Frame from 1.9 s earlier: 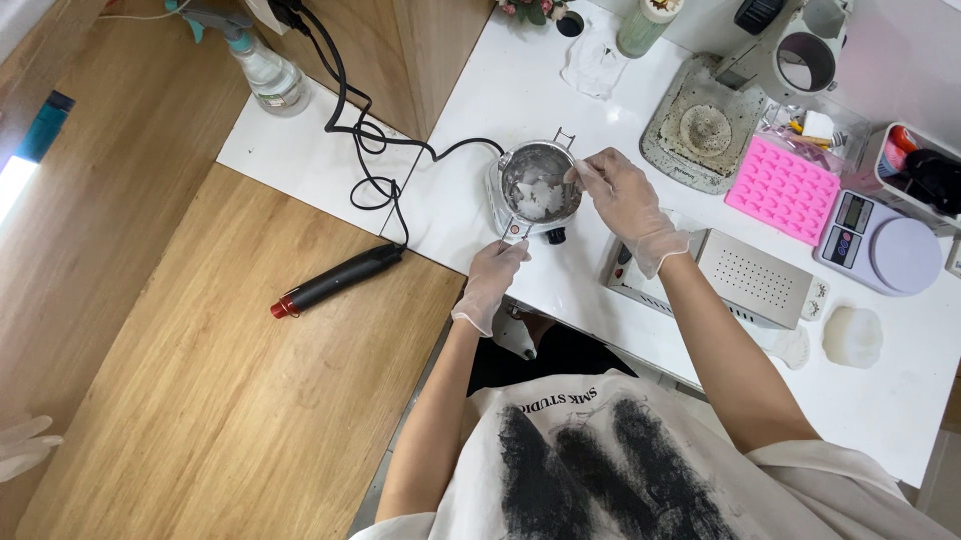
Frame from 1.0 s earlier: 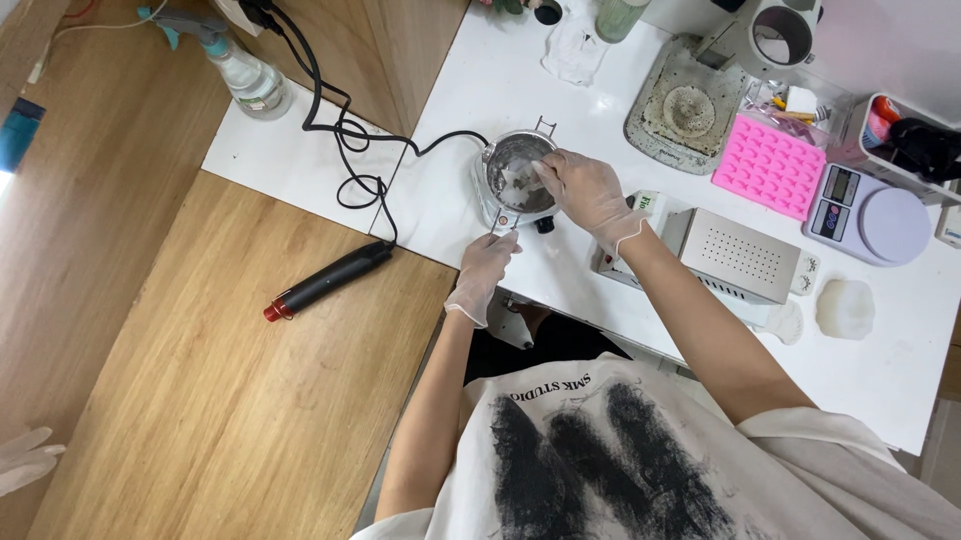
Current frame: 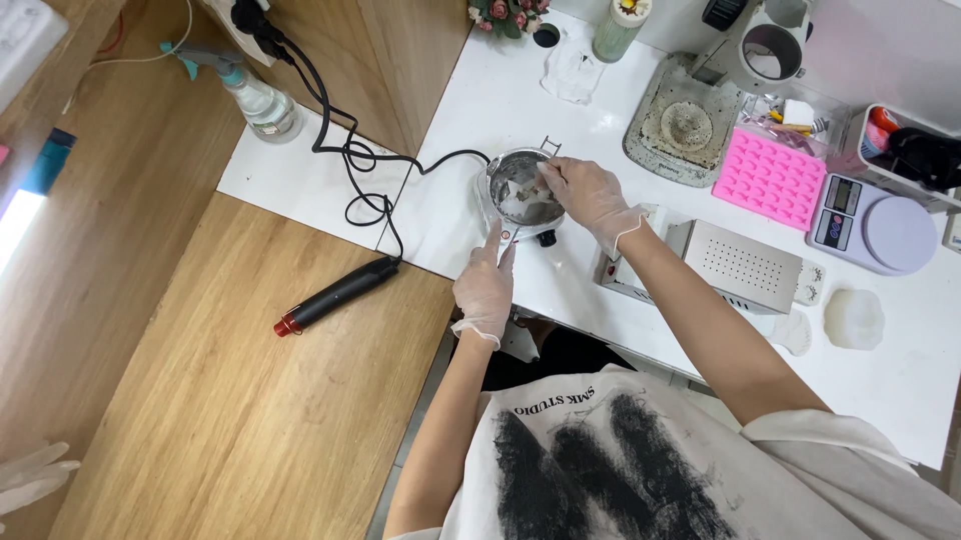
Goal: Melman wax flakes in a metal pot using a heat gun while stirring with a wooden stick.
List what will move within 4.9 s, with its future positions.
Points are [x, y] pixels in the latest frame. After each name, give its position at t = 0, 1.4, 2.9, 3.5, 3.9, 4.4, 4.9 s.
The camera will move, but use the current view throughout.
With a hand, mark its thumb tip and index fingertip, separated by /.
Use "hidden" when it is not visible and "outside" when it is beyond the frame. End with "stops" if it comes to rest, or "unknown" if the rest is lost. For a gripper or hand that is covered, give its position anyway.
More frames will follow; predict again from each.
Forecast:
thin wooden stirring stick: [536, 183] [557, 180] [560, 180] [557, 190] [553, 185] [538, 185] [540, 187]
right hand: [542, 166]/[546, 187] [558, 172]/[568, 185] [557, 171]/[562, 186] [555, 182]/[556, 193] [551, 179]/[556, 191] [538, 171]/[543, 184] [546, 171]/[548, 182]

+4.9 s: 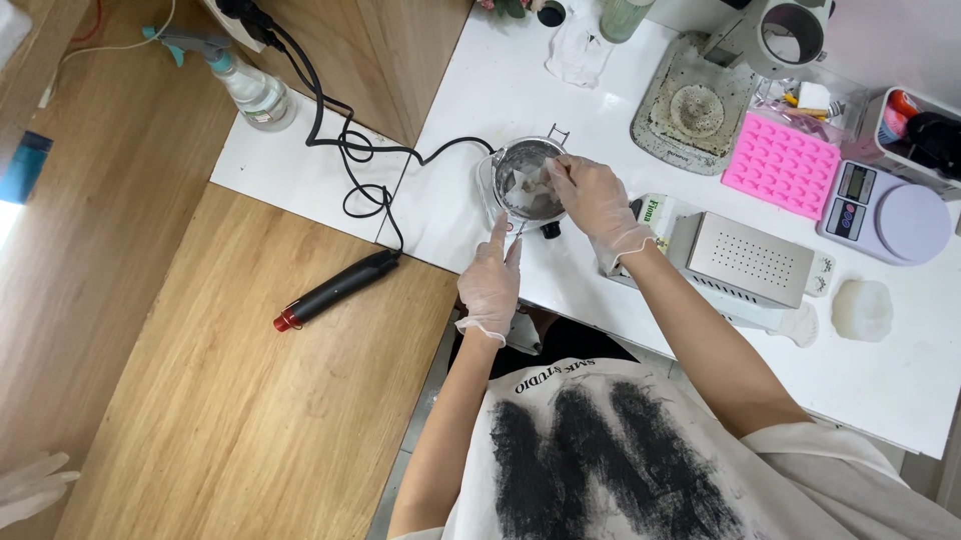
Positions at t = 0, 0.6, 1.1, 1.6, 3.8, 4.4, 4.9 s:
thin wooden stirring stick: [544, 179] [557, 174] [562, 190] [561, 202] [566, 188] [558, 197] [548, 195]
right hand: [550, 163]/[551, 173] [564, 176]/[565, 171] [579, 204]/[575, 194] [578, 222]/[570, 211] [603, 247]/[604, 197] [584, 214]/[603, 191] [562, 213]/[577, 213]

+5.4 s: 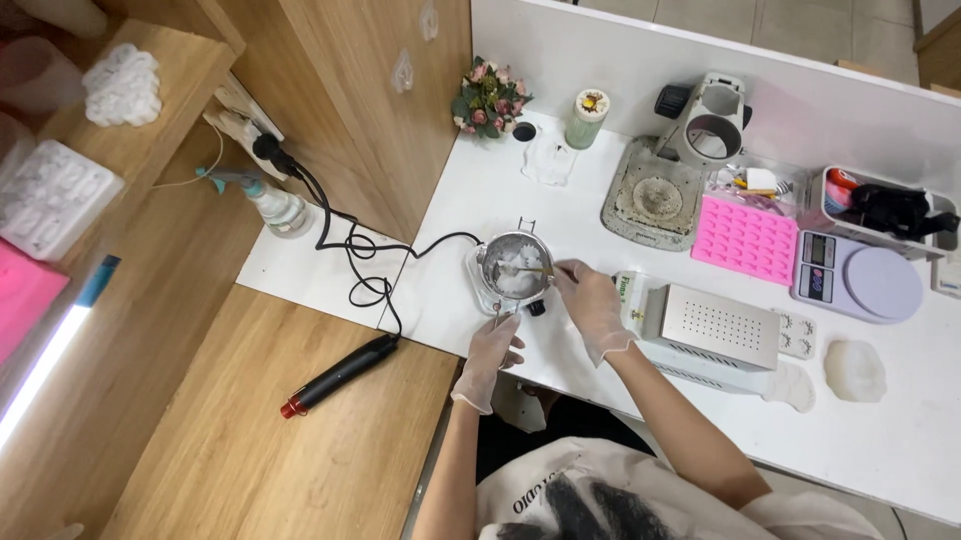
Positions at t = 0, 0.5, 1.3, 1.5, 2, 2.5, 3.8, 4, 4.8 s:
thin wooden stirring stick: [532, 270] [529, 266] [514, 275] [519, 261] [519, 262] [517, 275] [514, 258] [511, 270] [506, 271]
left hand: [515, 320]/[513, 319] [509, 320]/[489, 298] stops
right hand: [552, 274]/[556, 270] [530, 265]/[530, 254] [536, 291]/[521, 278] [537, 284]/[525, 267] [536, 287]/[521, 269] [538, 285]/[523, 266] [535, 281]/[520, 264] [532, 286]/[515, 275] [531, 292]/[511, 285]

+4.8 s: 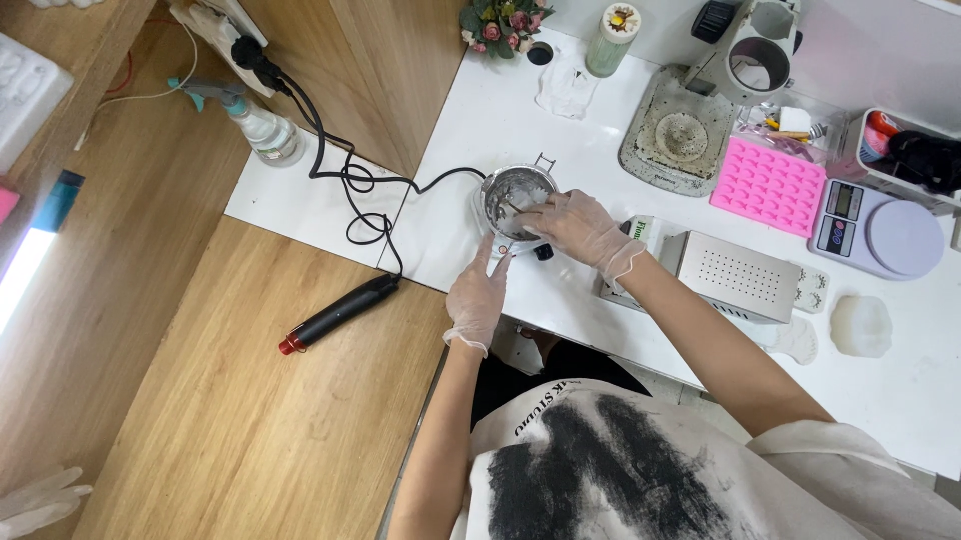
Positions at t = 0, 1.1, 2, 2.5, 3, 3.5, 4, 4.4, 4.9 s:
thin wooden stirring stick: [512, 207] [509, 212] [515, 205] [524, 193] [526, 191] [520, 199] [523, 196] [513, 208] [506, 206]
right hand: [538, 230]/[516, 222] [545, 236]/[511, 224] [517, 200]/[523, 201] [524, 193]/[526, 201] [528, 188]/[521, 200] [522, 194]/[524, 207] [541, 174]/[529, 192] [518, 191]/[517, 207] [509, 196]/[513, 206]

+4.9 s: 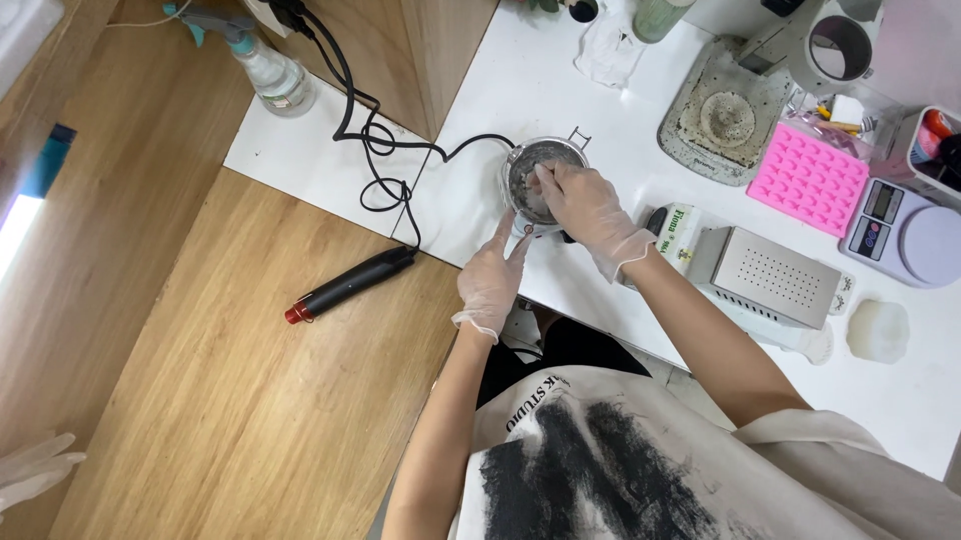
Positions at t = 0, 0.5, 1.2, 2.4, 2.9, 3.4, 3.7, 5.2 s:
thin wooden stirring stick: [538, 180] [544, 183] [548, 183] [553, 169] [557, 173] [564, 185] [560, 193] [588, 181]
right hand: [543, 169]/[544, 180] [553, 167]/[549, 183] [549, 177]/[546, 189] [567, 159]/[552, 170] [563, 159]/[562, 163] [570, 178]/[561, 193] [564, 199]/[558, 197] [594, 180]/[589, 187]

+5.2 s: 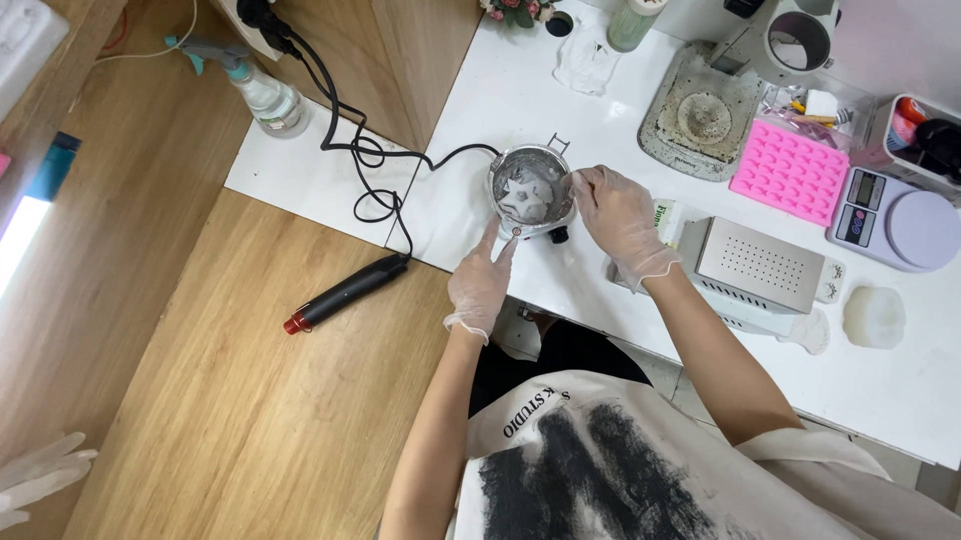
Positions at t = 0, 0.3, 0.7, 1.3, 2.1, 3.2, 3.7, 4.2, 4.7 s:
thin wooden stirring stick: [569, 181] [569, 184] [566, 178] [563, 182] [565, 159] [561, 168] [568, 175] [578, 178] [556, 188]
right hand: [575, 180]/[571, 188] [572, 181]/[566, 190] [570, 172]/[565, 183] [566, 180]/[570, 188] [576, 151]/[571, 169] [564, 165]/[566, 177] [572, 161]/[565, 171] [575, 165]/[572, 187] [544, 186]/[552, 194]

